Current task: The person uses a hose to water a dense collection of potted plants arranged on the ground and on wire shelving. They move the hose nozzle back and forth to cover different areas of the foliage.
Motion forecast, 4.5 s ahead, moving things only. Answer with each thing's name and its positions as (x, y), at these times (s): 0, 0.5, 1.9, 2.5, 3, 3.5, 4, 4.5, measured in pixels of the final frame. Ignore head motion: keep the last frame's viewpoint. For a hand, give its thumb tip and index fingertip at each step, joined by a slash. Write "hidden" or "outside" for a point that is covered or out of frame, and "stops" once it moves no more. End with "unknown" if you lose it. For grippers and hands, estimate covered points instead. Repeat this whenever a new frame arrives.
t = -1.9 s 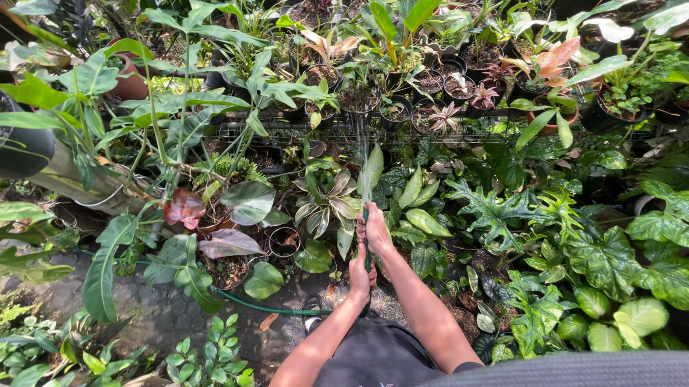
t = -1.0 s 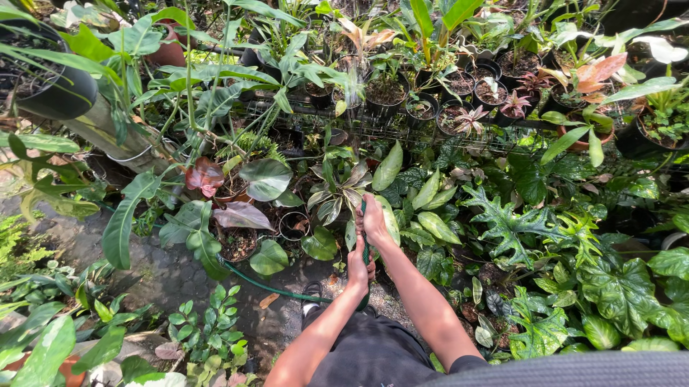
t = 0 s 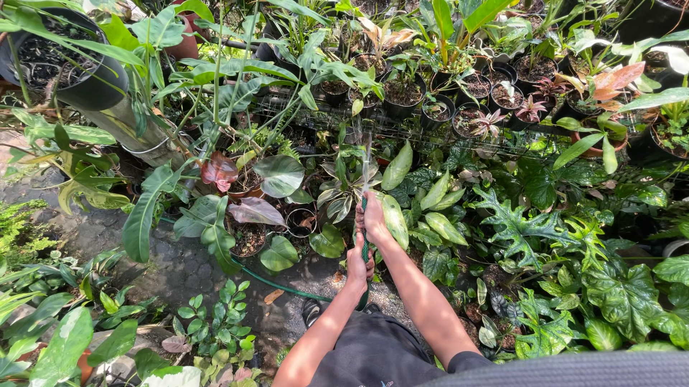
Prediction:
green garden hose: (365, 250) (355, 248) (349, 244) (351, 243) (357, 245) (365, 245) (377, 252) (390, 259)
left hand: (358, 234)/(367, 257) (348, 232)/(357, 254) (341, 228)/(353, 249) (344, 226)/(352, 249) (350, 228)/(358, 249) (360, 230)/(366, 253) (375, 235)/(379, 259) (389, 243)/(391, 265)
right hand: (369, 192)/(364, 209) (356, 191)/(354, 208) (354, 186)/(348, 202) (358, 185)/(352, 203) (367, 186)/(360, 203) (379, 189)/(371, 205) (397, 198)/(387, 214) (414, 207)/(403, 222)

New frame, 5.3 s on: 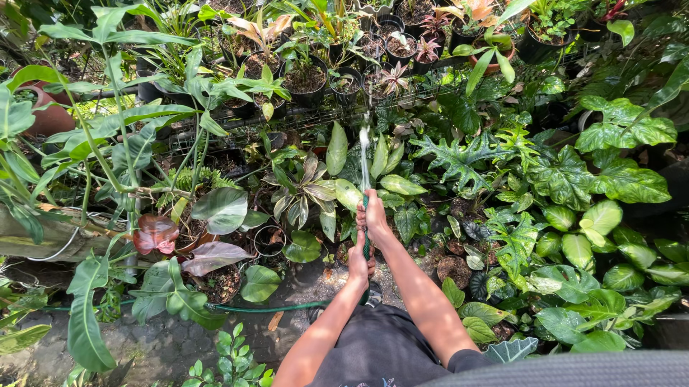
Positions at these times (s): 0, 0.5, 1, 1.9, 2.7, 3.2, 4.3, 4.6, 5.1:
green garden hose: (366, 246) (365, 257) (356, 256) (332, 255) (311, 262) (329, 257) (389, 242) (389, 250) (389, 250)
left hand: (359, 232)/(368, 254) (355, 243)/(367, 261) (347, 244)/(357, 260) (322, 244)/(334, 259) (298, 253)/(317, 267) (318, 245)/(332, 263) (380, 227)/(391, 244) (379, 235)/(389, 254) (379, 235)/(388, 256)
right hand: (368, 190)/(365, 207) (363, 202)/(361, 220) (354, 201)/(351, 219) (324, 201)/(322, 218) (294, 211)/(296, 229) (320, 203)/(319, 220) (390, 181)/(387, 201) (393, 190)/(387, 212) (392, 192)/(388, 212)

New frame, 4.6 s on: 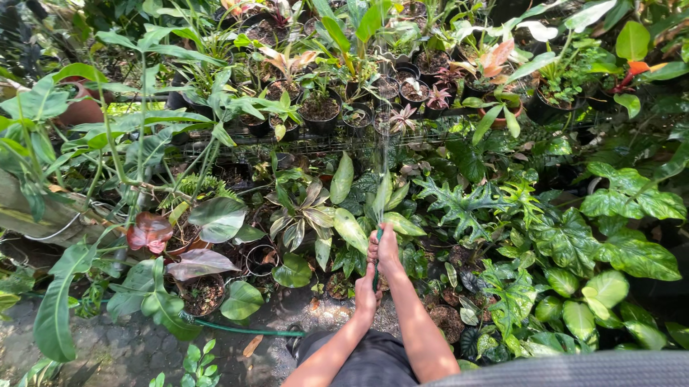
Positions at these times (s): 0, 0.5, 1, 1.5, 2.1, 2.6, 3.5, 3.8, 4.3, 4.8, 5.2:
left hand: (368, 264)/(375, 285) (368, 264)/(373, 287) (368, 266)/(374, 288) (369, 266)/(374, 289) (369, 267)/(375, 289) (370, 267)/(376, 290) (383, 269)/(385, 294) (381, 269)/(384, 294) (369, 264)/(374, 287) stops
right hand: (386, 222)/(378, 242) (385, 223)/(379, 242) (385, 225)/(380, 243) (386, 226)/(381, 244) (387, 226)/(381, 244) (388, 228)/(382, 245) (406, 234)/(397, 251) (406, 233)/(397, 250) (388, 227)/(382, 244) stops

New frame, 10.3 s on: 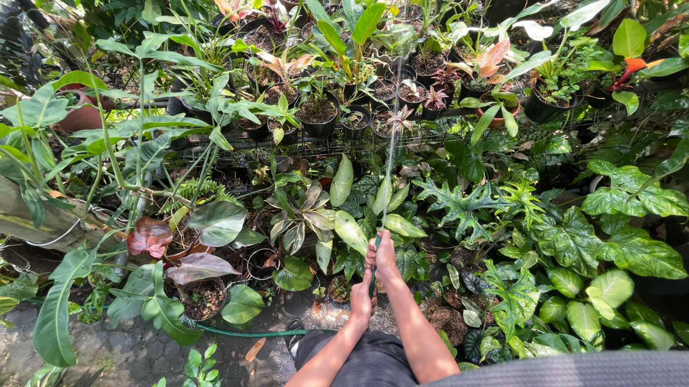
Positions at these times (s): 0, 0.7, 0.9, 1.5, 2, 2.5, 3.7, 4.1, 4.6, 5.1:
right hand: (383, 231)/(377, 249) (382, 231)/(375, 249) (382, 231)/(376, 249) (379, 231)/(374, 250) (370, 233)/(366, 249) stops

